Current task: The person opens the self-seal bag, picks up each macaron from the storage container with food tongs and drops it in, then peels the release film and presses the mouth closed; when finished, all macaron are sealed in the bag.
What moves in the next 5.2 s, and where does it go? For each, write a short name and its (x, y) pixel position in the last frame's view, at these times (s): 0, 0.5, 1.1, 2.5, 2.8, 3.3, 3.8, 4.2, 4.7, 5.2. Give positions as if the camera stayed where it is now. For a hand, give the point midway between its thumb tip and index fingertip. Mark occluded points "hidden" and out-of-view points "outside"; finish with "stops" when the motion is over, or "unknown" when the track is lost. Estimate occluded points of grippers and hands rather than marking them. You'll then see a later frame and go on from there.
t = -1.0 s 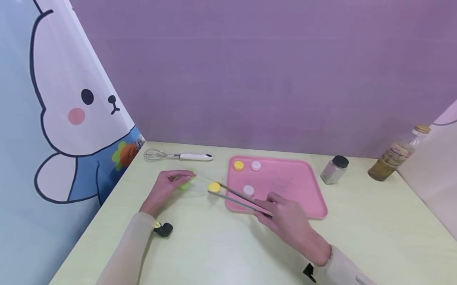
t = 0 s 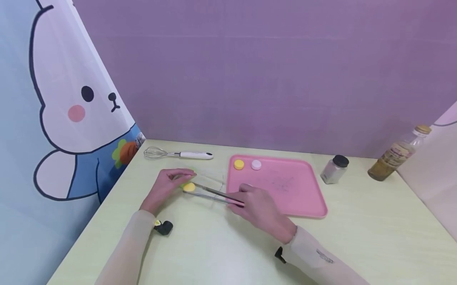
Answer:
metal food tongs: (216, 196) (211, 194) (205, 193) (239, 194) (252, 199) (271, 205) (286, 211) (290, 211) (285, 209) (280, 205)
yellow macaron: (189, 188) (183, 190) stops
right hand: (226, 203) (221, 201) (215, 199) (249, 202) (263, 207) (284, 215) (298, 220) (301, 221) (295, 217) (289, 214)

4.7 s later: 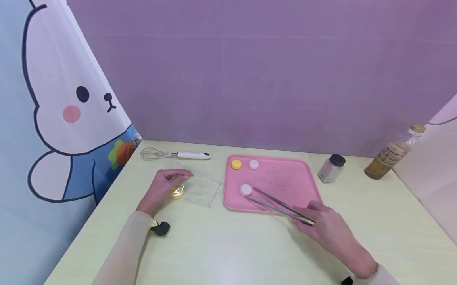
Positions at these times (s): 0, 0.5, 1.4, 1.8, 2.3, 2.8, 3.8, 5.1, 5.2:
metal food tongs: (283, 208) (277, 205) (277, 207) (269, 207) (252, 204) (238, 198) (223, 188) stops
lilac macaron: (246, 190) (246, 190) (246, 189) (237, 190) (221, 189) (209, 187) (199, 179) stops
right hand: (293, 217) (286, 213) (285, 215) (278, 216) (261, 212) (247, 206) (228, 196) stops

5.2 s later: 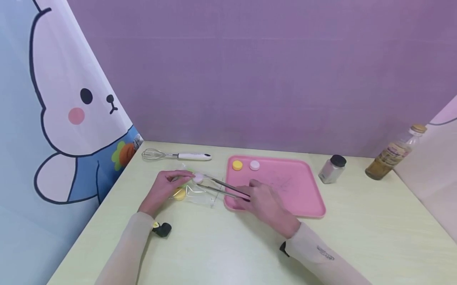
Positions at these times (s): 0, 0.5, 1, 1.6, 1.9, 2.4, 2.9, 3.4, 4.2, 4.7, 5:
metal food tongs: (228, 189) (241, 194) (258, 196) (282, 193) (285, 190) (284, 186) (277, 179) (277, 179) (272, 183) (258, 196) (248, 202)
lilac macaron: (254, 165) (254, 165) (254, 165) (254, 165) (254, 165) (254, 165) (254, 165) (255, 165) (247, 167) (228, 180) (219, 188)
right hand: (232, 196) (248, 203) (267, 205) (291, 204) (294, 201) (294, 197) (287, 188) (284, 188) (281, 193) (266, 205) (257, 209)

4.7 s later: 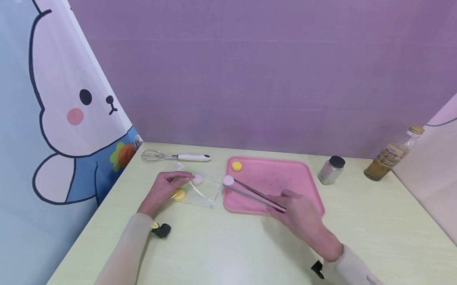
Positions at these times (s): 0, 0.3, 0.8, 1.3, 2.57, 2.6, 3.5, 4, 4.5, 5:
metal food tongs: (257, 196) (247, 202) (230, 200) (219, 197) (216, 195) (216, 195) (240, 198) (260, 194) (266, 186) (259, 181)
lilac macaron: (228, 180) (218, 188) (202, 188) (193, 188) stops
right hand: (265, 205) (256, 210) (239, 207) (226, 205) (223, 202) (224, 202) (249, 206) (268, 203) (273, 196) (268, 190)

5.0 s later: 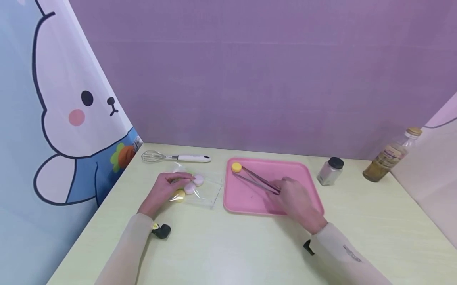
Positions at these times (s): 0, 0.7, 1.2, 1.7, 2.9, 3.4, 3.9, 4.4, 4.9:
metal food tongs: (259, 181) (257, 180) (260, 182) (262, 188) (228, 203) (222, 203) (220, 203) (229, 202) (256, 204)
yellow macaron: (236, 167) (237, 167) (237, 167) (234, 173) (199, 195) (193, 197) stops
right hand: (267, 190) (264, 189) (267, 190) (271, 197) (238, 209) (231, 208) (229, 208) (239, 207) (266, 212)

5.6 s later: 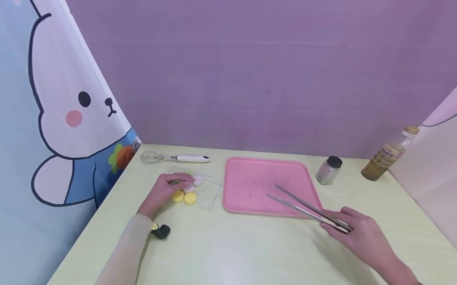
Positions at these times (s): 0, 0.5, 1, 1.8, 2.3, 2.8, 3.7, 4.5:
metal food tongs: (310, 209) (348, 211) (372, 215) (376, 213) (376, 214) (378, 215) (385, 223) (385, 223)
right hand: (322, 222) (359, 227) (381, 230) (387, 224) (387, 227) (388, 227) (293, 229) (205, 224)

